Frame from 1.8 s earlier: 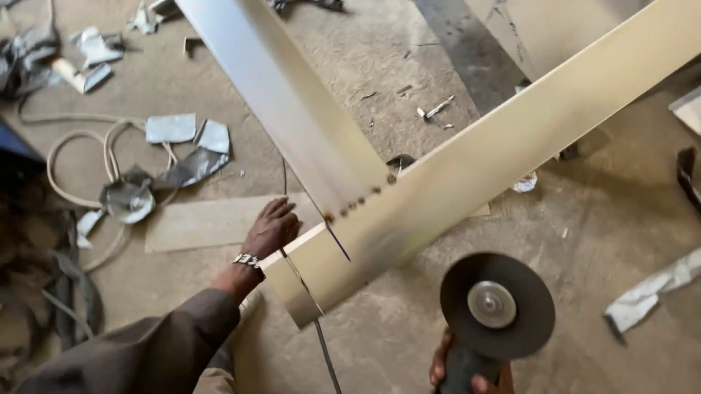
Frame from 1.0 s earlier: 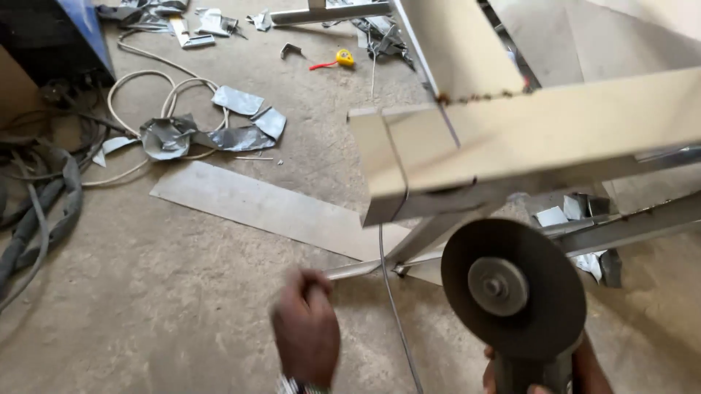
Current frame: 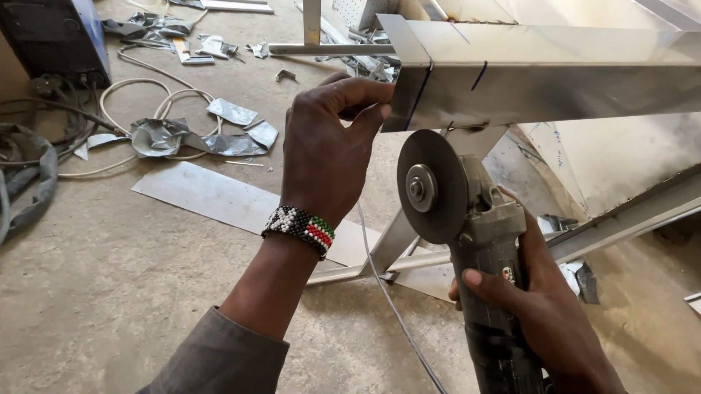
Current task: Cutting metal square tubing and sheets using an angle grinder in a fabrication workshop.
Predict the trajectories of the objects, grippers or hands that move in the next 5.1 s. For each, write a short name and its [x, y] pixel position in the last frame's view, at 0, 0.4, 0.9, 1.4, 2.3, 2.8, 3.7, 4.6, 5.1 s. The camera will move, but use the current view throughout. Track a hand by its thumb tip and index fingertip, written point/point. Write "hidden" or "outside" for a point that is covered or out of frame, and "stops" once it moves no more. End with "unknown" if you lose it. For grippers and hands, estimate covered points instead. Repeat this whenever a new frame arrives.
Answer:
angle grinder: [487, 252] [483, 243] [484, 244] [481, 247] [483, 261] [476, 260] [446, 254] [432, 244] [448, 251]
left hand: [388, 109]/[398, 95] [382, 107]/[395, 91] [384, 109]/[397, 95] [382, 112]/[397, 98] [385, 111]/[396, 93] [383, 112]/[395, 95] [372, 116]/[391, 101] stops
right hand: [469, 273]/[490, 197] [465, 265]/[480, 209] [467, 265]/[482, 204] [458, 268]/[474, 217] [459, 281]/[480, 226] [453, 276]/[476, 217] [422, 273]/[443, 235] [411, 259]/[432, 223] [424, 267]/[445, 233]

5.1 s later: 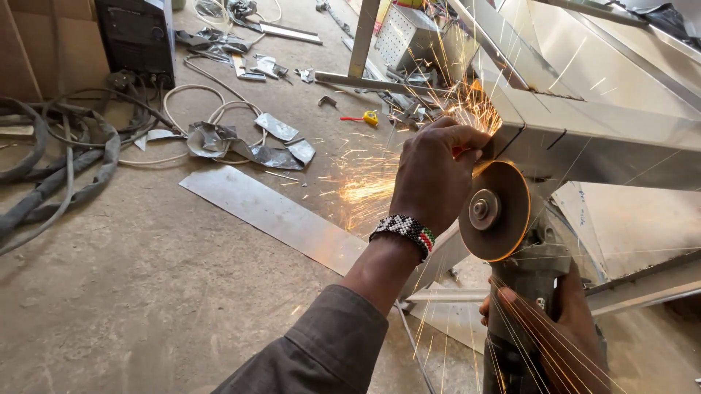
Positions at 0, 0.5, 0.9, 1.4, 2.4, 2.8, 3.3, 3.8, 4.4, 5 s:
angle grinder: [524, 279] [528, 279] [531, 274] [552, 273] [543, 268] [545, 272] [551, 267] [538, 267] [534, 262] [535, 250]
left hand: [474, 157]/[494, 148] [473, 160]/[492, 147] [472, 156]/[490, 146] [475, 153]/[493, 144] [470, 155]/[492, 145] [468, 152]/[492, 143] [481, 153]/[491, 144] [488, 150]/[494, 140] [483, 148]/[491, 142] [469, 145]/[479, 135]
right hand: [503, 289]/[518, 264] [505, 288]/[525, 259] [509, 288]/[528, 259] [527, 286]/[548, 252] [523, 288]/[545, 242] [524, 284]/[546, 243] [532, 283]/[555, 236] [518, 278]/[543, 240] [514, 272]/[532, 241] [519, 263]/[539, 232]

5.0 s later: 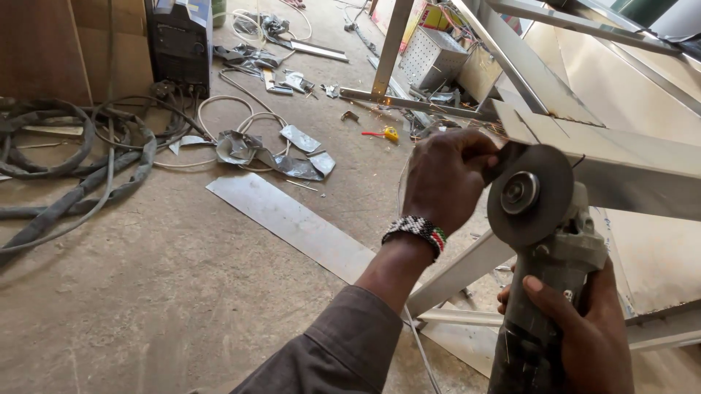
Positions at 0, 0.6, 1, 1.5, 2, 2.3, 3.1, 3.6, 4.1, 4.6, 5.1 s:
angle grinder: [550, 270] [561, 273] [556, 273] [563, 279] [563, 308] [570, 304] [528, 281] [540, 287] [543, 284] [500, 296] [514, 255]
short U-shaped metal offcut: [517, 139] [456, 114] [451, 111] [448, 110] [431, 104] [417, 107] [396, 84] [380, 78] [375, 76] [324, 211] [179, 269]
left hand: [487, 164]/[496, 154] [445, 137]/[450, 129] [443, 135]/[446, 130] [442, 136]/[446, 126] [427, 129]/[432, 128] [413, 126]/[415, 124] [387, 106]/[388, 105] [367, 96]/[369, 95] [356, 93]/[358, 90] [328, 170]/[329, 167] [449, 372]/[446, 341]
right hand: [532, 282]/[555, 253] [538, 286]/[565, 253] [536, 288]/[560, 255] [540, 291]/[565, 260] [538, 326]/[567, 282] [543, 316]/[575, 272] [502, 290]/[545, 255] [506, 302]/[506, 291] [508, 298]/[505, 290] [472, 311]/[511, 289] [482, 205]/[575, 201]

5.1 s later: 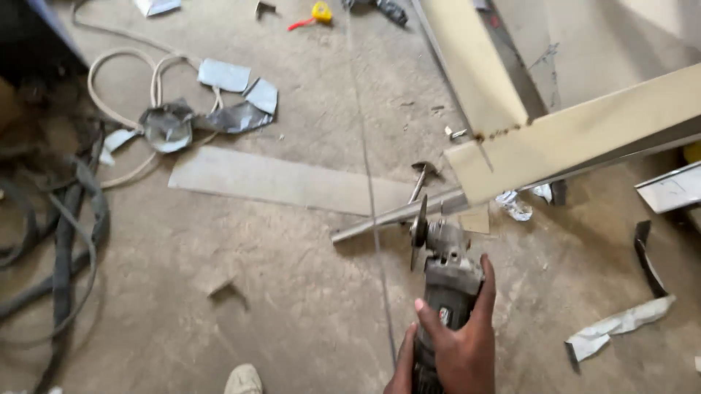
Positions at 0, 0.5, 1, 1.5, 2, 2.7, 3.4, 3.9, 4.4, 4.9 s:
angle grinder: [449, 287] [430, 278] [436, 287] [456, 313] [441, 331] [368, 221] [374, 198] [379, 195] [369, 225] [356, 176]
left hand: [421, 362]/[417, 329] outside/[380, 302] outside/[409, 307] outside/[426, 340] outside/[380, 351] [252, 317]/[331, 246] [262, 267]/[323, 211] [270, 253]/[324, 203] [261, 294]/[318, 215] [239, 213]/[312, 171]
right hand: [420, 302]/[484, 255] [404, 269]/[480, 256] [408, 283]/[494, 260] [422, 315]/[516, 285] [440, 310]/[523, 290] [331, 201]/[434, 211] [346, 166]/[428, 192] [358, 167]/[427, 197] [350, 209]/[407, 215] [339, 143]/[408, 189]

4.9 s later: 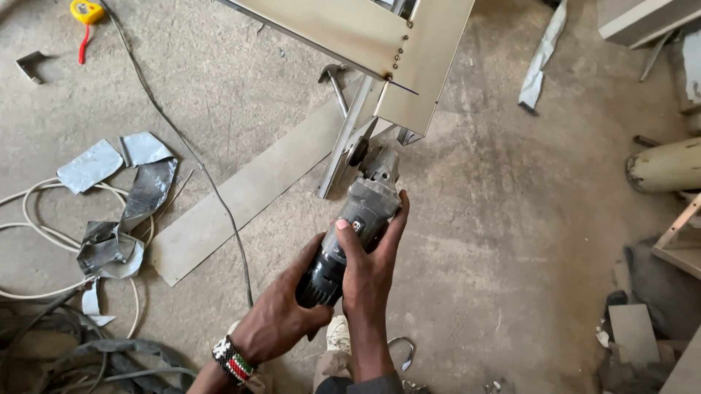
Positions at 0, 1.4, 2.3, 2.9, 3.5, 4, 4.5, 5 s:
angle grinder: [364, 217] [367, 214] [361, 217] [357, 212] [364, 215] [366, 215] [360, 213] [359, 233]
left hand: [328, 314]/[323, 231] [332, 316]/[329, 237] [319, 304]/[325, 246] [313, 298]/[320, 243] [322, 303]/[329, 247] [325, 308]/[326, 245] [312, 317]/[319, 243] [321, 342]/[311, 254]
right hand: [344, 221]/[400, 190] [381, 219]/[346, 206] [380, 225]/[336, 212] [377, 220]/[333, 207] [386, 224]/[340, 210] [388, 226]/[344, 211] [381, 223]/[335, 207] [371, 233]/[360, 213]

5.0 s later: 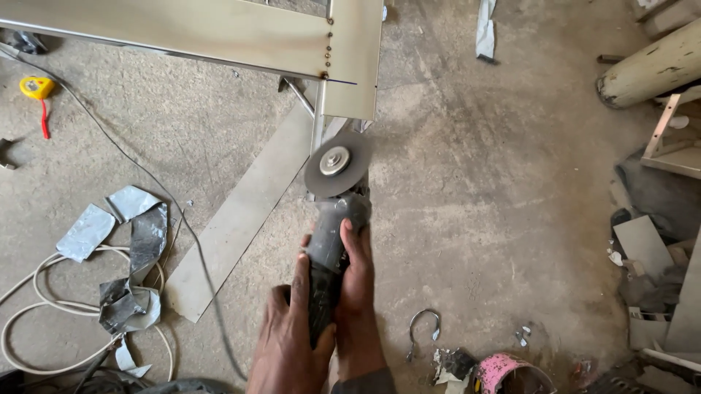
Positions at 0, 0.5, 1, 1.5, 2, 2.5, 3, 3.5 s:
angle grinder: [336, 227] [384, 226] [397, 216] [390, 213] [384, 223] [395, 220] [387, 217] [377, 210]
left hand: [330, 331]/[301, 256] [395, 325]/[355, 255] [412, 308]/[372, 243] [409, 302]/[368, 239] [404, 312]/[365, 251] [409, 311]/[373, 250] [404, 306]/[369, 245] [393, 300]/[361, 239]
right hand: [344, 223]/[333, 208] [375, 230]/[390, 191] [392, 214]/[398, 184] [388, 208]/[389, 193] [379, 219]/[385, 194] [386, 220]/[393, 192] [383, 217]/[391, 188] [374, 209]/[380, 187]

